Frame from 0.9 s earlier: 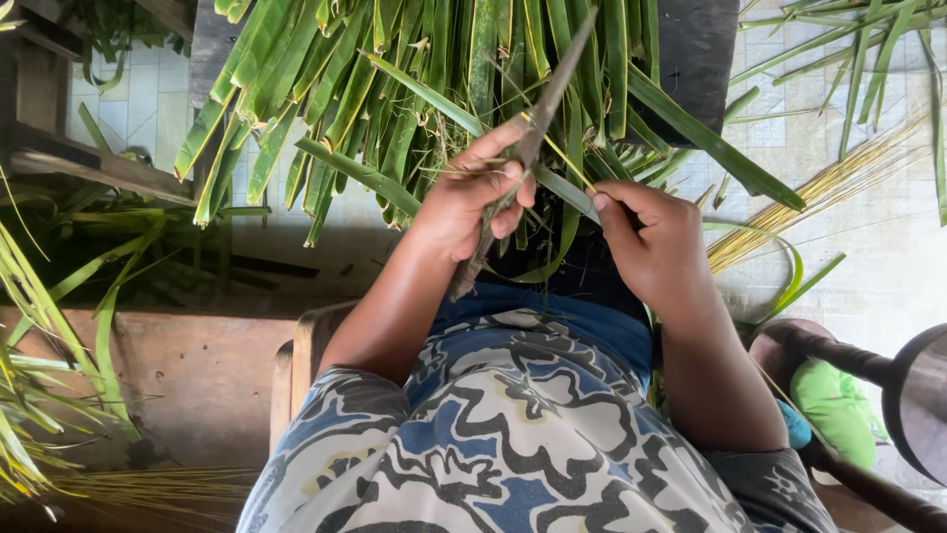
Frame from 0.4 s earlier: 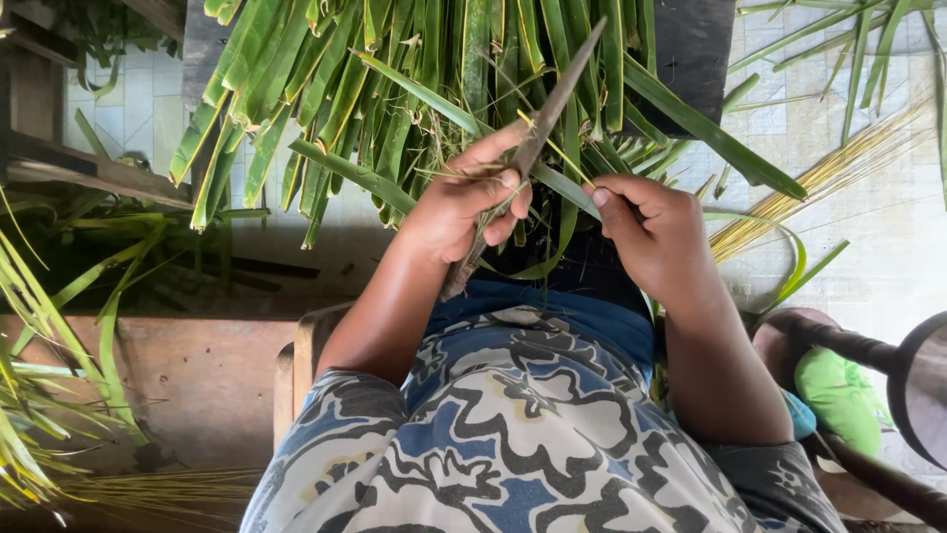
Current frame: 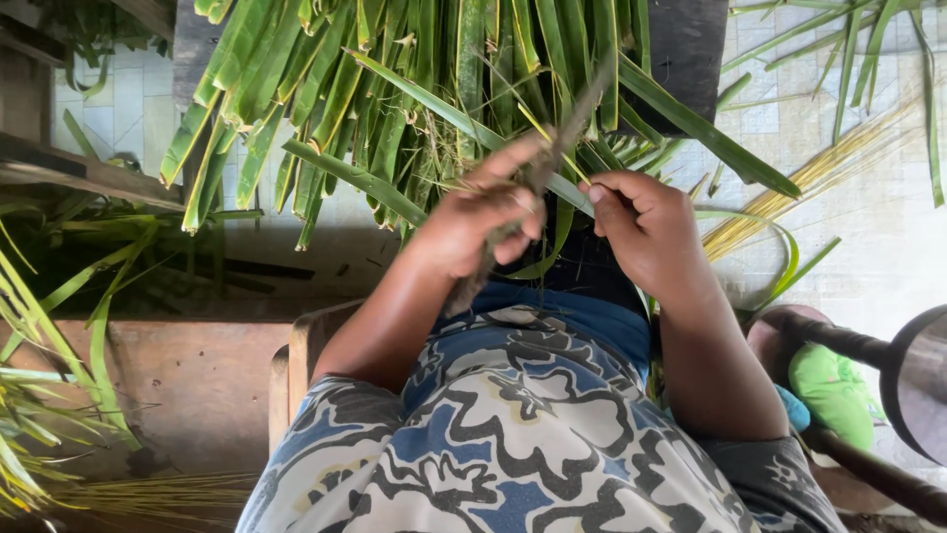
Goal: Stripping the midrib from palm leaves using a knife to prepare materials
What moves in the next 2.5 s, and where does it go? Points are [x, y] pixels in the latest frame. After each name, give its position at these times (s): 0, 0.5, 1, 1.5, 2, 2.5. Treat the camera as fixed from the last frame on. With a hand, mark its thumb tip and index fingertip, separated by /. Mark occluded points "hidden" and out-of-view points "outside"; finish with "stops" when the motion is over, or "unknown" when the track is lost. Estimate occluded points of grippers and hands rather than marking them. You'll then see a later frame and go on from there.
long metal knife: [539, 175] [551, 173] [570, 198] [562, 192] [492, 141] [579, 190]
split palm leaflet with yellow midrib: [481, 133] [488, 133] [488, 132] [489, 130] [518, 157] [485, 130]
left hand: [527, 199]/[547, 132] [537, 193]/[553, 141] [554, 217]/[577, 162] [546, 211]/[574, 152] [486, 163]/[498, 100] [562, 216]/[589, 151]
right hand: [596, 191]/[585, 188] [601, 187]/[587, 180] [608, 181]/[597, 177] [604, 178]/[594, 168] stops

